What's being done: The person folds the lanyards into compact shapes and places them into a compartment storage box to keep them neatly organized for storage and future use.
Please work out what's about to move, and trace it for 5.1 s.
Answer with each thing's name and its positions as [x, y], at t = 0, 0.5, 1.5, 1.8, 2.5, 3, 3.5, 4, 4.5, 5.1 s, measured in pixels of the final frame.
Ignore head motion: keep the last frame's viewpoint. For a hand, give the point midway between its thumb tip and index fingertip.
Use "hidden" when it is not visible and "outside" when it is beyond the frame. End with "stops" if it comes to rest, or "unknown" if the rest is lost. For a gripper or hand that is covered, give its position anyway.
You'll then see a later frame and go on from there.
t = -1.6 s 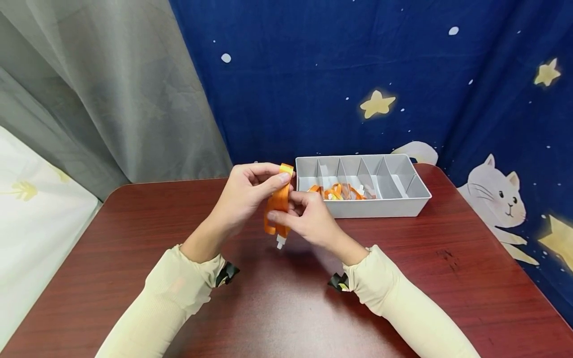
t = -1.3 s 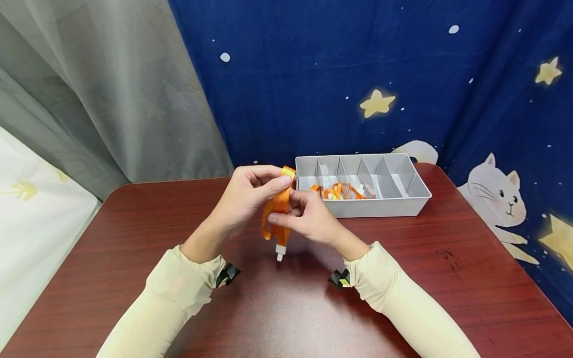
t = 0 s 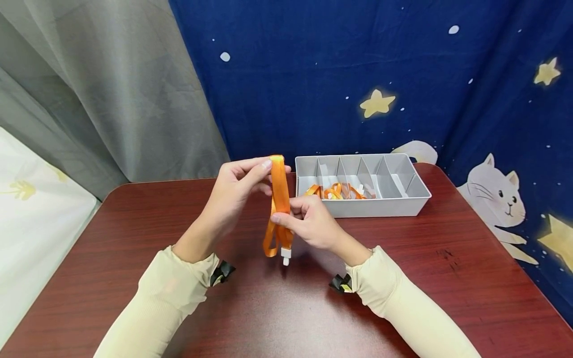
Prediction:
orange lanyard with white clip: [281, 202] [284, 204] [291, 207] [294, 209] [296, 208] [297, 206] [299, 203] stops
left hand: [272, 162] [267, 166] [269, 177] [274, 187] [278, 196] [277, 199] [289, 218] [297, 223] [300, 223] [293, 220]
right hand: [268, 220] [276, 222] [282, 209] [283, 199] [286, 196] [290, 192] [294, 187] [292, 188] [290, 186] [298, 187]

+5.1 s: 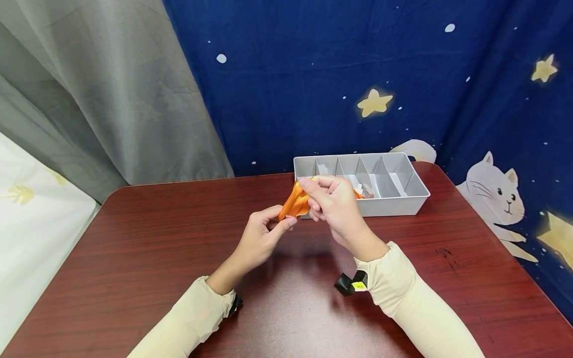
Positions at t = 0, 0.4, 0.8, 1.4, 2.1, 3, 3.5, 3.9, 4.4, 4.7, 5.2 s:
orange lanyard with white clip: [295, 202] [296, 200] [291, 192] [290, 186] [288, 187] [287, 193] [287, 197] [287, 199] [287, 200] [286, 201] [284, 207]
left hand: [291, 221] [291, 223] [287, 216] [282, 209] [280, 209] [278, 206] [279, 205] [280, 207] [277, 208] [275, 208] [275, 202]
right hand: [295, 188] [303, 185] [306, 176] [303, 179] [290, 193] [282, 204] [279, 214] [280, 219] [278, 221] [279, 224] [282, 230]

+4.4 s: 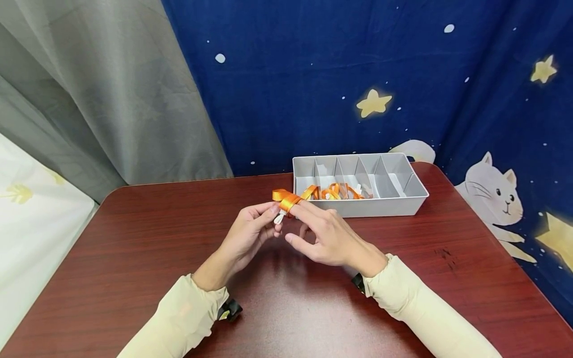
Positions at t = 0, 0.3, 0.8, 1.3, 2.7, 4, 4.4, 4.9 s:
orange lanyard with white clip: [286, 201] [285, 202] [283, 208] [285, 210] [281, 214] [283, 209] [287, 211] [291, 213]
left hand: [276, 208] [274, 208] [274, 202] [283, 214] [274, 216] [277, 209] [283, 214] [286, 216]
right hand: [277, 222] [278, 225] [281, 231] [281, 233] [276, 238] [284, 207] [282, 205] [283, 211]

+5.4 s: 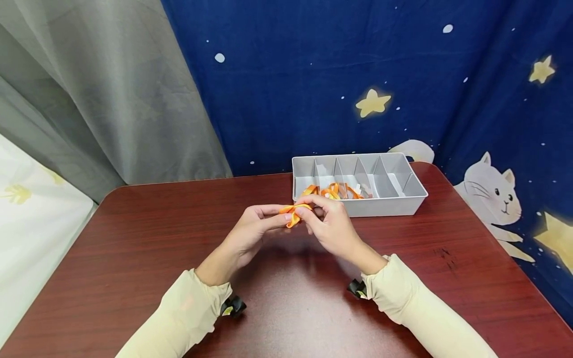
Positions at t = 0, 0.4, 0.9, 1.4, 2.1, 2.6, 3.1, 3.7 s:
orange lanyard with white clip: [295, 213] [303, 207] [314, 194] [339, 181] [374, 173] [378, 175] stops
left hand: [288, 214] [286, 201] [288, 199] [291, 203] stops
right hand: [289, 209] [300, 203] [315, 191] [339, 176] [374, 169] [381, 169] [381, 174] [377, 176]

